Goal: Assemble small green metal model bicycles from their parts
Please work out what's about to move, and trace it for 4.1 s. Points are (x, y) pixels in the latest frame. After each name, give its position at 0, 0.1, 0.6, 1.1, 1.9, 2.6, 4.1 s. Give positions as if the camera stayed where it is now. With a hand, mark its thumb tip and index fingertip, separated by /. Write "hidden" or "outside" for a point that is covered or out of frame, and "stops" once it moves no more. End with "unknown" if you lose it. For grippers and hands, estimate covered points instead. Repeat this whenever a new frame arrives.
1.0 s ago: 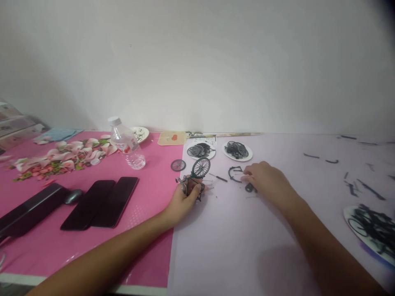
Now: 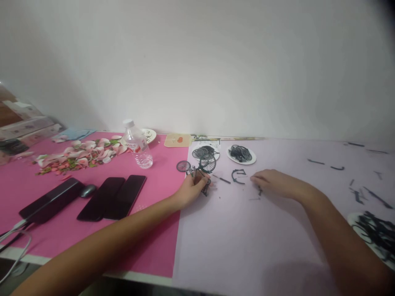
green model bicycle frame with wheel: (202, 171) (204, 171) (210, 167) (206, 167) (209, 168) (209, 170) (212, 173)
green chain guard: (257, 182) (259, 183) (259, 185) (252, 178) (223, 182) (220, 183) (221, 187)
left hand: (211, 175)/(208, 178) (214, 175)/(211, 177) (218, 171)/(217, 174) (213, 171)/(212, 173) (216, 174)/(215, 177) (218, 177)/(215, 175) (219, 179)/(218, 183)
right hand: (250, 180)/(260, 188) (251, 175)/(256, 183) (251, 179)/(252, 177) (253, 181)/(252, 181) (222, 187)/(220, 178) (224, 182)/(223, 177) (224, 184)/(220, 180)

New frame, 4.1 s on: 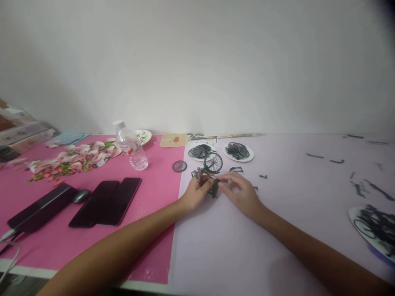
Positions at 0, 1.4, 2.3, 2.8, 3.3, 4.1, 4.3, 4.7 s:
green model bicycle frame with wheel: (208, 172) (210, 173) (212, 169) (209, 167) (202, 166) (198, 164) (205, 166) (218, 174)
green chain guard: (215, 186) (216, 189) (219, 180) (217, 178) (212, 174) (208, 171) (214, 176) (221, 182)
left hand: (215, 178)/(215, 182) (216, 179)/(217, 179) (222, 185)/(217, 178) (219, 182)/(214, 176) (215, 177)/(208, 172) (210, 175)/(204, 170) (215, 180)/(210, 174) (221, 189)/(224, 181)

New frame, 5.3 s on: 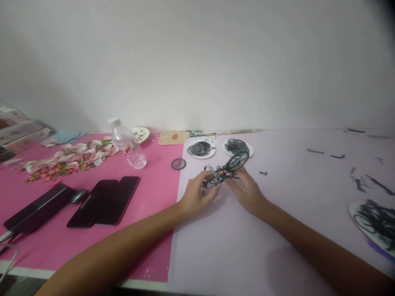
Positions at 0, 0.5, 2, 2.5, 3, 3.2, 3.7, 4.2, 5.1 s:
green model bicycle frame with wheel: (225, 170) (232, 168) (231, 171) (230, 171) (224, 175) (219, 171) (216, 170) (216, 171) (206, 165)
green chain guard: hidden hidden hidden hidden hidden hidden (221, 180) (220, 182) (215, 174)
left hand: (219, 185)/(218, 175) (218, 186)/(222, 175) (218, 185)/(223, 180) (219, 186)/(222, 179) (220, 186)/(222, 176) (223, 185)/(227, 177) (222, 184)/(218, 180) (222, 189)/(218, 179) (216, 179)/(210, 172)
right hand: (226, 177)/(221, 171) (230, 175)/(226, 170) (227, 177)/(226, 175) (227, 176)/(225, 173) (225, 178)/(225, 176) (225, 179)/(223, 176) (225, 178)/(220, 178) (224, 178)/(222, 181) (242, 169)/(241, 170)

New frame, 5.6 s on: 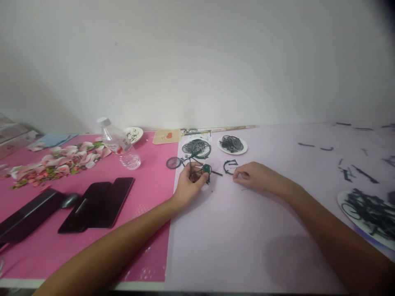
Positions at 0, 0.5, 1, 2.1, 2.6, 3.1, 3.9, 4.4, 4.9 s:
green model bicycle frame with wheel: (196, 161) (177, 148) (179, 151) (180, 150) (181, 150) (182, 150) (183, 150) (184, 151) (187, 153)
green chain guard: (206, 169) (186, 153) (187, 155) (188, 156) (189, 157) (190, 156) (191, 158) (191, 158) (194, 160)
small green bicycle fork: hidden (197, 181) (197, 181) (200, 177) (205, 172) stops
left hand: (209, 173)/(202, 168) (189, 157)/(181, 154) (189, 159)/(183, 156) (190, 160)/(184, 156) (191, 161)/(185, 157) (191, 162)/(186, 157) (192, 162)/(187, 158) (192, 162)/(187, 157) (195, 165)/(189, 158)
right hand: (236, 180)/(238, 183) (223, 178)/(218, 175) (220, 179)/(215, 178) (208, 191)/(199, 182) (204, 206)/(194, 181) (205, 211)/(194, 184) (209, 202)/(197, 180) (208, 200)/(200, 191) (206, 194)/(207, 197)

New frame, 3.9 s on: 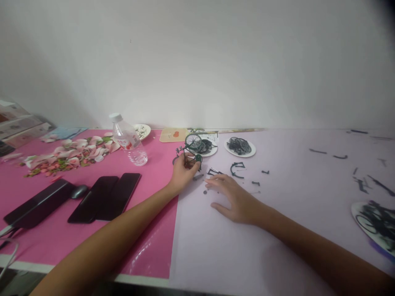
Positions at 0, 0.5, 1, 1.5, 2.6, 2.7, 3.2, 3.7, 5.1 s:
green model bicycle frame with wheel: (191, 150) (191, 151) (195, 153) (202, 160) (210, 166) (211, 166) stops
green chain guard: (198, 158) (199, 158) (202, 160) (211, 166) (219, 176) stops
left hand: (199, 162)/(194, 157) (199, 162)/(194, 157) (202, 165)/(197, 158) (213, 172)/(206, 164) (222, 182)/(217, 172) (222, 182)/(217, 171) (222, 182)/(217, 172) (222, 182)/(217, 174) (223, 184)/(218, 177)
right hand: (215, 203)/(205, 181) (214, 201)/(207, 192) (212, 196)/(213, 198) (220, 185)/(217, 187) (224, 179)/(222, 181) (223, 179)/(222, 181) (223, 180)/(224, 180) (225, 180)/(225, 176) (225, 181)/(226, 177)

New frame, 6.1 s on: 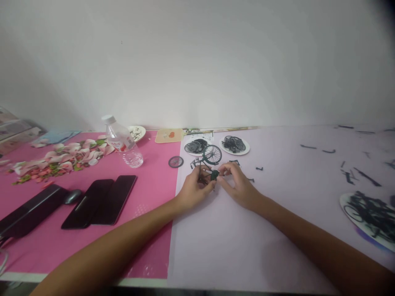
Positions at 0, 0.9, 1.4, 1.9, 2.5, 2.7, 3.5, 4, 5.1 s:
right hand: (220, 177)/(220, 172) (221, 178)/(219, 175) (219, 194)/(221, 196) (219, 187)/(219, 189) (222, 181)/(221, 185) (224, 175)/(220, 177) (219, 177)/(217, 179) (219, 178)/(219, 174) (218, 178)/(221, 172)

